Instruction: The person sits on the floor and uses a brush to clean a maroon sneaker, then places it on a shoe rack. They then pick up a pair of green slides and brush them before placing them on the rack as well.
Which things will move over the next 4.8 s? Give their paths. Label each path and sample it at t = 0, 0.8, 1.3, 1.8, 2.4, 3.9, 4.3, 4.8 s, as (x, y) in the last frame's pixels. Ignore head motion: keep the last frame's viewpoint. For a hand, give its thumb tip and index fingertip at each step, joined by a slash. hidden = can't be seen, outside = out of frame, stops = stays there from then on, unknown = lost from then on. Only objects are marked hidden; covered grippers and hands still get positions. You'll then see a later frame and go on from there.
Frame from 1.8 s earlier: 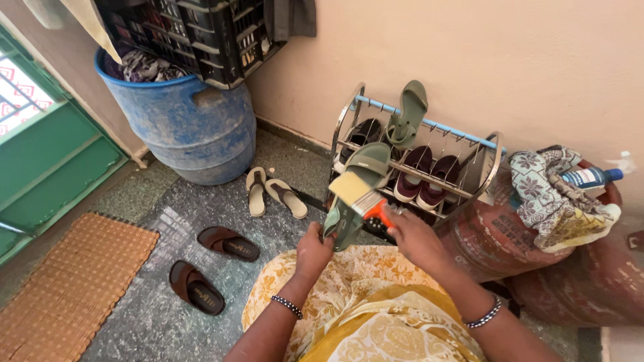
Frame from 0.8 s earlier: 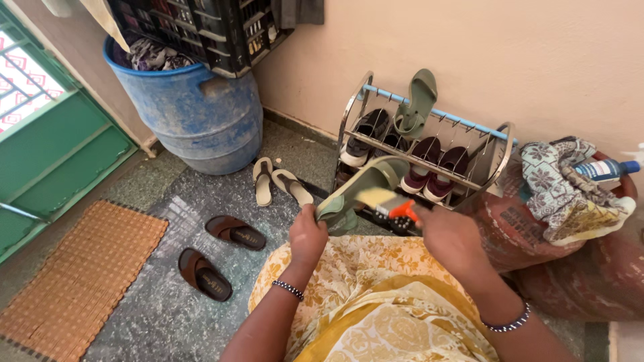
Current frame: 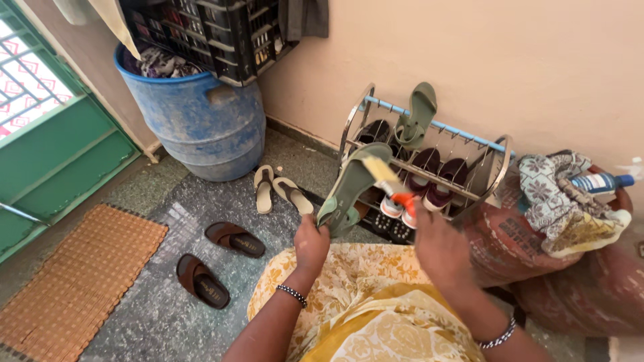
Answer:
orange-handled paintbrush: (392, 187) (380, 180) (364, 188) (393, 194) (415, 225) (426, 196) (431, 209) (423, 224)
green sandal: (351, 187) (340, 189) (337, 193) (338, 186) (342, 194) (346, 196) (359, 219) (365, 223)
left hand: (323, 225)/(317, 222) (321, 219)/(313, 221) (321, 220)/(314, 216) (308, 222)/(298, 216) (299, 219)/(293, 211) (294, 215)/(292, 204) (305, 221)/(308, 211) (310, 221)/(312, 210)
right hand: (421, 226)/(422, 205) (401, 228)/(404, 199) (385, 233)/(384, 205) (422, 222)/(422, 207) (436, 235)/(427, 227) (478, 214)/(462, 198) (481, 210)/(461, 202) (469, 222)/(454, 216)

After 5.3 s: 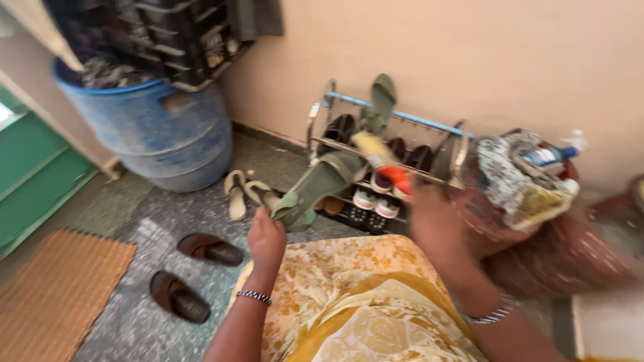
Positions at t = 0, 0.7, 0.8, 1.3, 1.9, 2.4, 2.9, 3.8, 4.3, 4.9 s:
orange-handled paintbrush: (384, 163) (363, 177) (335, 202) (348, 184) (321, 216) (404, 195) (386, 199) (364, 171) (355, 176) (370, 146)
right hand: (418, 205)/(416, 180) (393, 210)/(392, 197) (370, 232)/(367, 217) (378, 223)/(375, 210) (357, 237)/(351, 217) (422, 205)/(412, 192) (415, 217)/(407, 199) (399, 207)/(399, 187) (385, 212)/(383, 193) (402, 192)/(396, 169)

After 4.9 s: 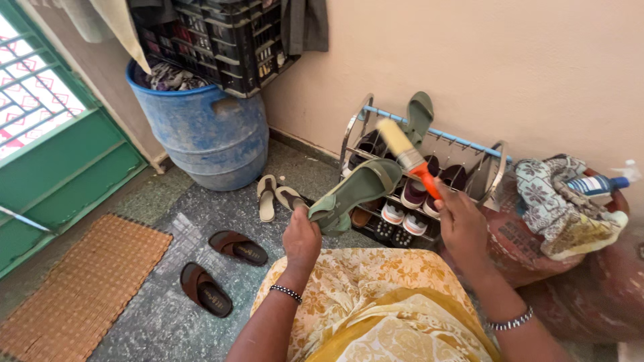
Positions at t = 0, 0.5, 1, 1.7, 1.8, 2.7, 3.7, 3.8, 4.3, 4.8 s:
orange-handled paintbrush: (411, 160) (410, 177) (402, 191) (407, 198) (417, 190) (363, 212) (374, 195) (398, 176) (418, 189) (361, 227)
green sandal: (353, 193) (352, 194) (345, 195) (346, 184) (342, 183) (355, 191) (346, 191) (348, 189) (348, 193) (344, 184)
right hand: (439, 207)/(435, 184) (442, 216)/(435, 197) (429, 223)/(424, 205) (441, 231)/(437, 217) (444, 228)/(446, 211) (398, 241)/(394, 219) (409, 240)/(406, 214) (422, 224)/(422, 200) (431, 222)/(434, 202) (407, 261)/(400, 238)

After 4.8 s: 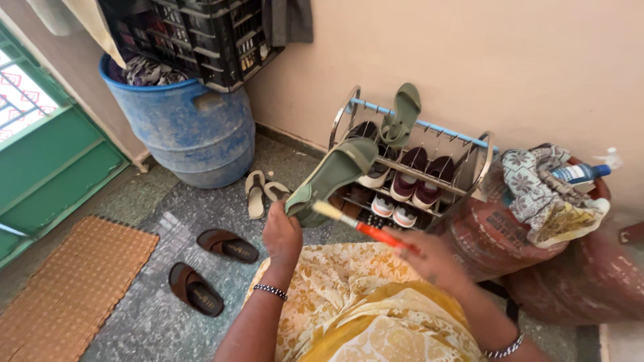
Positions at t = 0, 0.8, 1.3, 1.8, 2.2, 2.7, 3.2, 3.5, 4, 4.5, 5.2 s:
orange-handled paintbrush: (350, 221) (358, 198) (343, 203) (392, 199) (385, 192) (383, 195) (397, 207) (380, 210) (353, 215) (351, 213) (353, 209)
green sandal: (331, 178) (338, 180) (340, 179) (333, 189) (330, 186) (326, 181) (351, 179) (406, 164) (443, 138) (447, 144) (444, 146)
left hand: (290, 215)/(285, 203) (295, 215)/(290, 204) (294, 213)/(290, 202) (296, 216)/(291, 208) (292, 214)/(287, 203) (288, 216)/(283, 208) (318, 217)/(320, 217) (378, 195)/(378, 197) (434, 163)/(422, 149) (438, 176)/(430, 159) (433, 180)/(434, 152)
right hand: (397, 253)/(389, 230) (397, 229)/(392, 208) (385, 239)/(379, 214) (418, 222)/(414, 203) (411, 223)/(408, 204) (411, 228)/(404, 205) (414, 235)/(416, 220) (377, 240)/(376, 238) (371, 240)/(372, 236) (368, 245)/(371, 237) (371, 243)/(376, 232)

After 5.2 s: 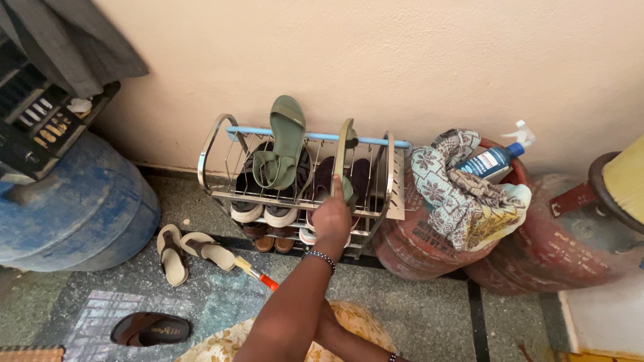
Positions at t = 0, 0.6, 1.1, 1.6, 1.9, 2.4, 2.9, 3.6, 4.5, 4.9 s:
orange-handled paintbrush: (256, 275) (261, 266) (286, 281) (292, 296) (277, 283) (272, 232) (286, 222) (235, 314) (229, 301) (211, 337)
green sandal: (283, 143) (283, 143) (282, 145) (286, 141) (278, 141) (179, 221) (209, 264) (215, 256) (215, 255) (234, 258)
left hand: (340, 210)/(332, 176) (354, 209)/(329, 176) (267, 164)/(242, 176) (287, 171)/(292, 174) (275, 174)/(281, 177) (146, 284)/(156, 280) (158, 326)/(167, 319) (168, 319)/(174, 308) (178, 318)/(177, 301) (184, 323)/(180, 303)
right hand: (285, 314)/(292, 291) (289, 302)/(297, 291) (293, 295)/(295, 275) (291, 298)/(288, 287) (289, 295)/(286, 275) (294, 268)/(294, 249) (318, 255)/(318, 230) (288, 339)/(280, 308) (287, 330)/(274, 311) (278, 356)/(259, 334)

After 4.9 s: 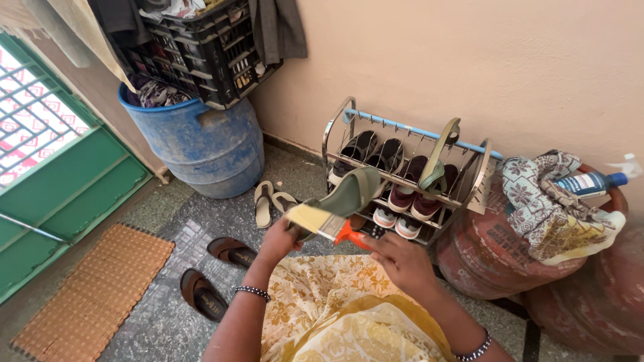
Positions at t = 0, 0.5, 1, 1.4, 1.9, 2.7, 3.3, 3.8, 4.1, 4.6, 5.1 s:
orange-handled paintbrush: (331, 226) (334, 232) (325, 247) (368, 228) (329, 241) (341, 240) (344, 221) (339, 219) (398, 177) (380, 207) (400, 191)
green sandal: (338, 199) (338, 201) (340, 208) (337, 213) (352, 234) (343, 222) (338, 202) (326, 200) (330, 197) (330, 204) (334, 215)
left hand: (300, 226)/(297, 214) (298, 227)/(296, 214) (294, 232)/(299, 221) (304, 230)/(300, 227) (305, 243)/(308, 231) (303, 237)/(303, 230) (296, 232)/(299, 223) (290, 228)/(292, 220) (291, 226)/(294, 217) (291, 225)/(294, 219) (299, 228)/(298, 224)
right hand: (373, 257)/(364, 236) (373, 260)/(363, 242) (371, 266)/(358, 247) (397, 247)/(388, 234) (371, 261)/(358, 243) (383, 256)/(372, 242) (378, 245)/(374, 223) (375, 252)/(369, 230) (411, 231)/(416, 204) (405, 236)/(394, 220) (412, 229)/(411, 211)

